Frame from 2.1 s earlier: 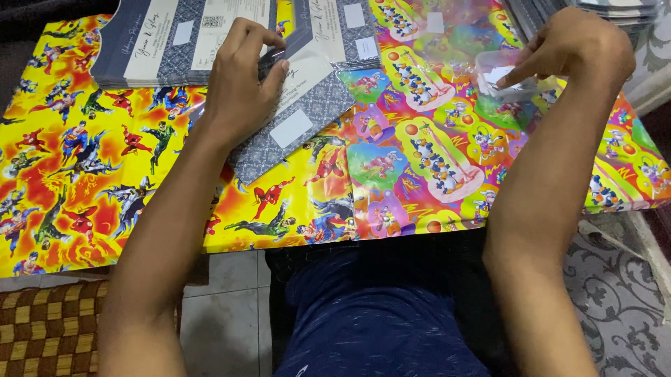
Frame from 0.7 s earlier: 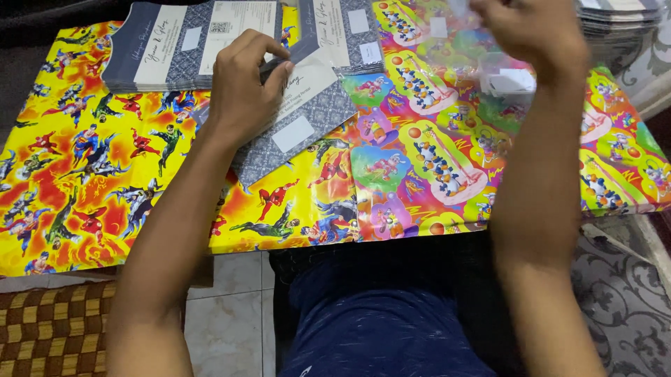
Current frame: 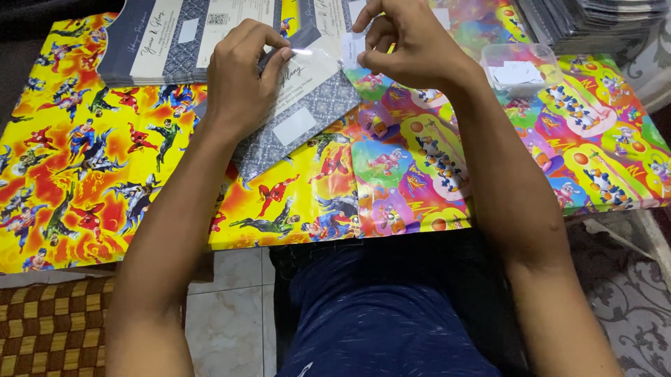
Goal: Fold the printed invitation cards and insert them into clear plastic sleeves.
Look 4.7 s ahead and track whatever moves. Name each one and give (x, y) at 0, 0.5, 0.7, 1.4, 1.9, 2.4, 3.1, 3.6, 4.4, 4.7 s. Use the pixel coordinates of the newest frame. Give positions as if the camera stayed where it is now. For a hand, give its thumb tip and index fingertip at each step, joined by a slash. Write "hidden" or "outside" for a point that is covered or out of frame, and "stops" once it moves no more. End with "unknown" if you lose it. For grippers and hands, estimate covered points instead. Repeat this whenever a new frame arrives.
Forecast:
small white paper slip: (354, 50) (347, 42) (356, 27) (346, 40) (338, 73) (336, 87) (329, 95) (330, 106) stops
left hand: (288, 48)/(284, 46) (283, 43)/(279, 40) (285, 44)/(279, 38) (281, 36)/(278, 35) (274, 28)/(269, 27) (279, 31)/(273, 31) (285, 37)/(280, 34) (290, 38)/(286, 37) stops
right hand: (360, 58)/(360, 33) (357, 38)/(362, 29) (363, 27)/(370, 25) (356, 40)/(361, 24) (345, 65)/(349, 54) (339, 72)/(348, 73) (337, 80)/(335, 72) (335, 90)/(333, 92) (328, 89)/(333, 93) (331, 81)/(336, 87)

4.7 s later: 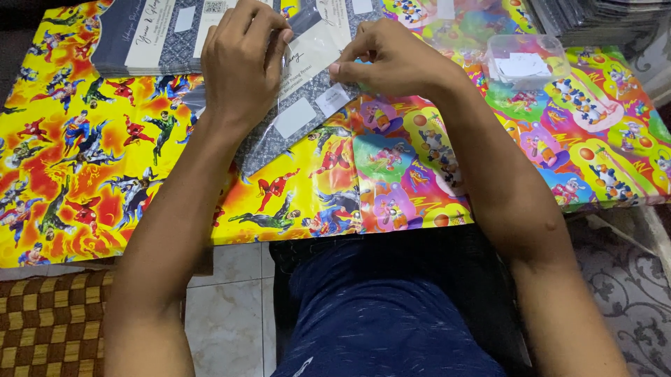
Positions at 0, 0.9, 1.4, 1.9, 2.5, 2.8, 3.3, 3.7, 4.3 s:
blue and cream invitation in clear sleeve: (279, 93) (275, 88) (291, 83) (357, 133) (354, 131) (350, 132) (339, 132) stops
small white paper slip: (332, 101) (325, 86) (342, 74) (378, 87) (373, 85) (368, 89) (360, 94) stops
left hand: (288, 28)/(284, 26) (277, 20)/(271, 16) (276, 29)/(247, 5) (310, 64)/(290, 37) (307, 70)/(296, 41) (301, 74)/(297, 52) (295, 73)/(287, 51) (300, 80)/(293, 49) (295, 79)/(297, 60)
right hand: (331, 71)/(336, 78) (331, 64)/(336, 69) (363, 46)/(361, 6) (363, 55)/(363, 28) (361, 52)/(358, 27) (358, 62)/(355, 42) (357, 69)/(353, 54) (362, 62)/(353, 58) (364, 61)/(355, 63)

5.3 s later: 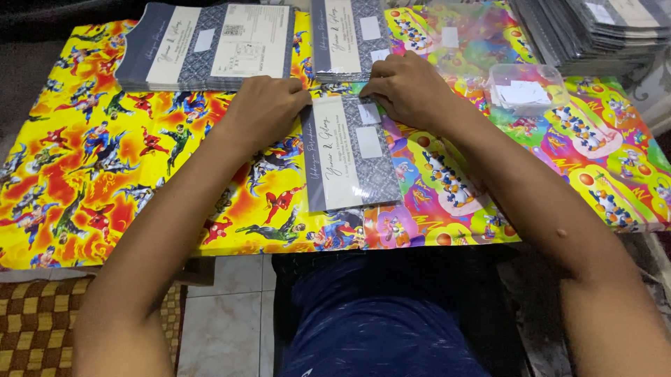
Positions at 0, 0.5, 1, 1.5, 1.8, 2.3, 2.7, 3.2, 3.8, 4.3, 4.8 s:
left hand: (302, 107)/(301, 102) (295, 118)/(300, 106) (291, 119)/(302, 106) (293, 122)/(304, 105) (291, 126)/(304, 108) (286, 116)/(304, 113) stops
right hand: (365, 94)/(359, 94) (373, 103)/(359, 97) (380, 104)/(363, 97) (383, 105)/(365, 96) (384, 105)/(370, 101) (399, 107)/(377, 103) (334, 91)/(346, 84) (302, 106)/(315, 93) (314, 107)/(334, 91) (337, 106)/(363, 89) (362, 104)/(389, 92)

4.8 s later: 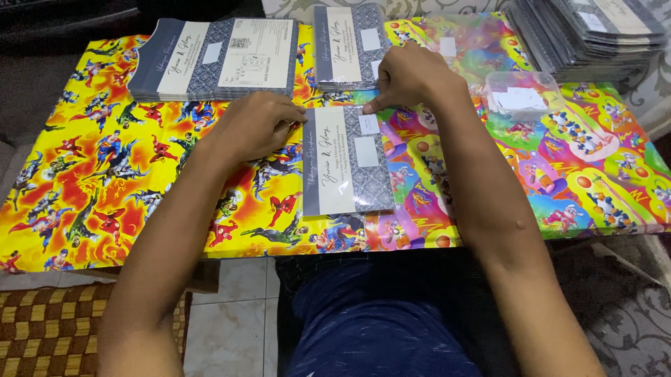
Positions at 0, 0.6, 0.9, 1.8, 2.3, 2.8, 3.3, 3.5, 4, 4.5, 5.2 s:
right hand: (366, 113)/(392, 101) (368, 114)/(397, 103) (376, 110)/(402, 97) (317, 113)/(337, 104) (318, 113)/(333, 102) (319, 115)/(337, 105) (318, 115)/(338, 106) (317, 114)/(337, 107) (317, 115)/(336, 108) (318, 115)/(334, 108) (318, 110)/(332, 101)

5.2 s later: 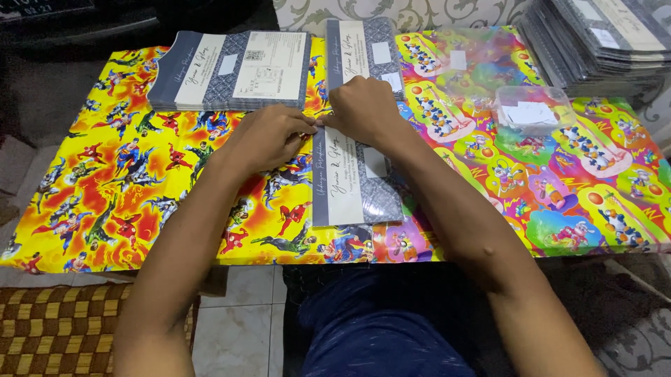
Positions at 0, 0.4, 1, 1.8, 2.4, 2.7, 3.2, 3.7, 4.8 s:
right hand: (324, 119)/(338, 110) (323, 119)/(338, 110) (316, 122)/(345, 105) (344, 125)/(378, 107) (344, 126)/(377, 109) (347, 126)/(380, 109) (387, 121)/(412, 107) (363, 107)/(387, 103) (324, 123)/(343, 116)

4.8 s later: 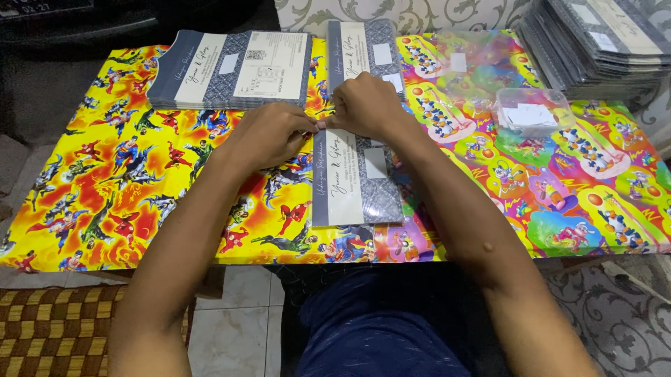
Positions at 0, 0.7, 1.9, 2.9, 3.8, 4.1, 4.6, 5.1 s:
blue and cream invitation in clear sleeve: (355, 170) (355, 169) (358, 168) (358, 168) (359, 89) (349, 88) (349, 77) (340, 71)
small white paper slip: hidden (379, 137) (381, 135) (382, 132) (397, 56) (391, 57) (386, 41) (376, 37)
left hand: (302, 136)/(314, 132) (307, 134)/(316, 128) (308, 136)/(319, 129) (326, 153)/(316, 127) (329, 79)/(318, 58) (321, 73)/(318, 60) (321, 69)/(311, 55) (318, 66)/(304, 49)
right hand: (326, 124)/(344, 118) (339, 129)/(371, 116) (389, 124)/(420, 116) (377, 122)/(387, 117) (405, 27)/(405, 18) (399, 30)/(400, 20) (398, 34)/(394, 40) (383, 58)/(386, 57)

